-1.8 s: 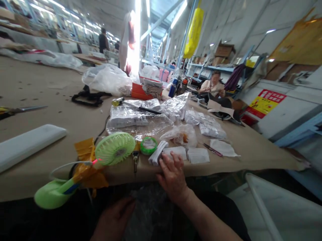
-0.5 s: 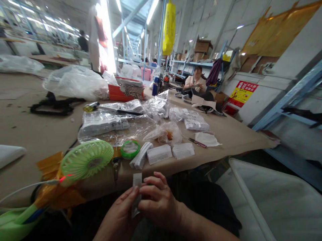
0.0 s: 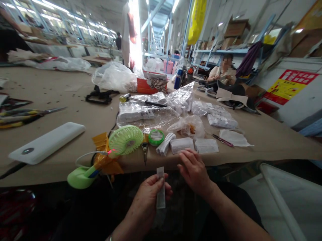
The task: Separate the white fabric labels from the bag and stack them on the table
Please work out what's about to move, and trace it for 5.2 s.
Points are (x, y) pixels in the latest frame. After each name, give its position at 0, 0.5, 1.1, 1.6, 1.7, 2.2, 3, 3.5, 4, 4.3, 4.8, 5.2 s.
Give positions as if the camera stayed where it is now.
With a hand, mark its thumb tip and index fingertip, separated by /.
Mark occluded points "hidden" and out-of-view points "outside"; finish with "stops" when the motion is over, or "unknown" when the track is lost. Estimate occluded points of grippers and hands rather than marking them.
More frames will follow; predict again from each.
white fabric label set: (160, 188) (162, 189) (161, 190) (160, 191) (159, 191) (163, 191) (159, 192) (159, 191) (164, 202) (160, 202) (157, 203) (153, 200)
left hand: (167, 177)/(167, 177) (165, 177)/(168, 179) (165, 180)/(168, 182) (165, 179)/(167, 180) (164, 179)/(166, 180) (167, 180)/(169, 182) (164, 181)/(166, 183) (165, 180)/(167, 183) (169, 185)/(173, 193) (166, 186)/(168, 193) (163, 189)/(166, 194) (158, 184)/(163, 187)
right hand: (180, 167)/(176, 156) (182, 159)/(180, 159) (166, 198)/(163, 202) (170, 197)/(163, 191) (182, 180)/(178, 169) (207, 159)/(203, 154) (165, 200)/(159, 204) (165, 206)/(158, 202) (165, 179)/(167, 183) (164, 184)/(162, 175) (162, 187)/(156, 176) (160, 179)/(161, 180)

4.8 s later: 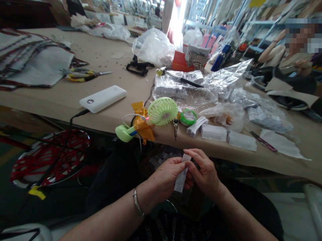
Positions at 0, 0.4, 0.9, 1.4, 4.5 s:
white fabric label set: (182, 173) (179, 170) (175, 151) (175, 147) hidden
loose bundle of white labels: hidden hidden (175, 175) (174, 172) (178, 168)
left hand: (191, 164)/(192, 169) (187, 158)/(190, 162) (179, 153)/(181, 157) (174, 144)/(177, 149) (166, 157)/(167, 158)
right hand: (188, 162)/(185, 151) (187, 154)/(187, 156) (179, 148)/(180, 150) (178, 144)/(178, 146) (182, 180)/(181, 179)

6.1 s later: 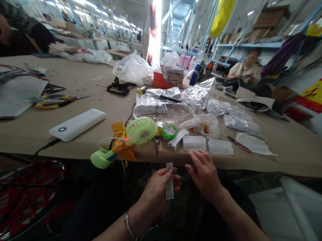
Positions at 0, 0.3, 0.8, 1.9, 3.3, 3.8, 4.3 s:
white fabric label set: (170, 181) (170, 184) (175, 186) (173, 189) (172, 188) (171, 186) (170, 183)
left hand: (175, 171)/(176, 171) (175, 173)/(177, 175) (179, 175)/(182, 176) (177, 175)/(179, 178) (180, 177)/(179, 180) unknown
right hand: (187, 167)/(186, 155) (192, 157)/(190, 152) (180, 193)/(176, 197) (178, 197)/(174, 201) (219, 161)/(215, 155) (220, 163)/(216, 163) (174, 197)/(172, 196)

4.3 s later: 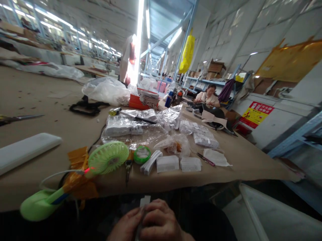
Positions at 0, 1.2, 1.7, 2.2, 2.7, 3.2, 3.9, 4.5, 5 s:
white fabric label set: (142, 214) (141, 229) (146, 238) (143, 233) (138, 234) (129, 224) (128, 196) (129, 194) (129, 192)
right hand: (146, 232)/(144, 232) outside (154, 222)/(144, 210) (151, 213)/(147, 197) (148, 215)/(143, 201) (137, 202)/(137, 206) (131, 191)/(132, 193) (132, 188)/(133, 191) (132, 186)/(132, 189)

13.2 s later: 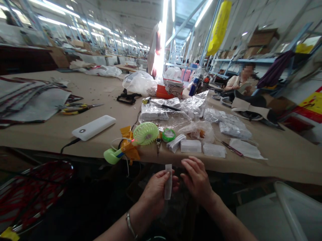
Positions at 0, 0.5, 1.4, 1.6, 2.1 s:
right hand: (183, 174)/(181, 164) (190, 158)/(187, 155) (173, 186)/(170, 189) (174, 188)/(170, 188) (212, 164)/(210, 156)

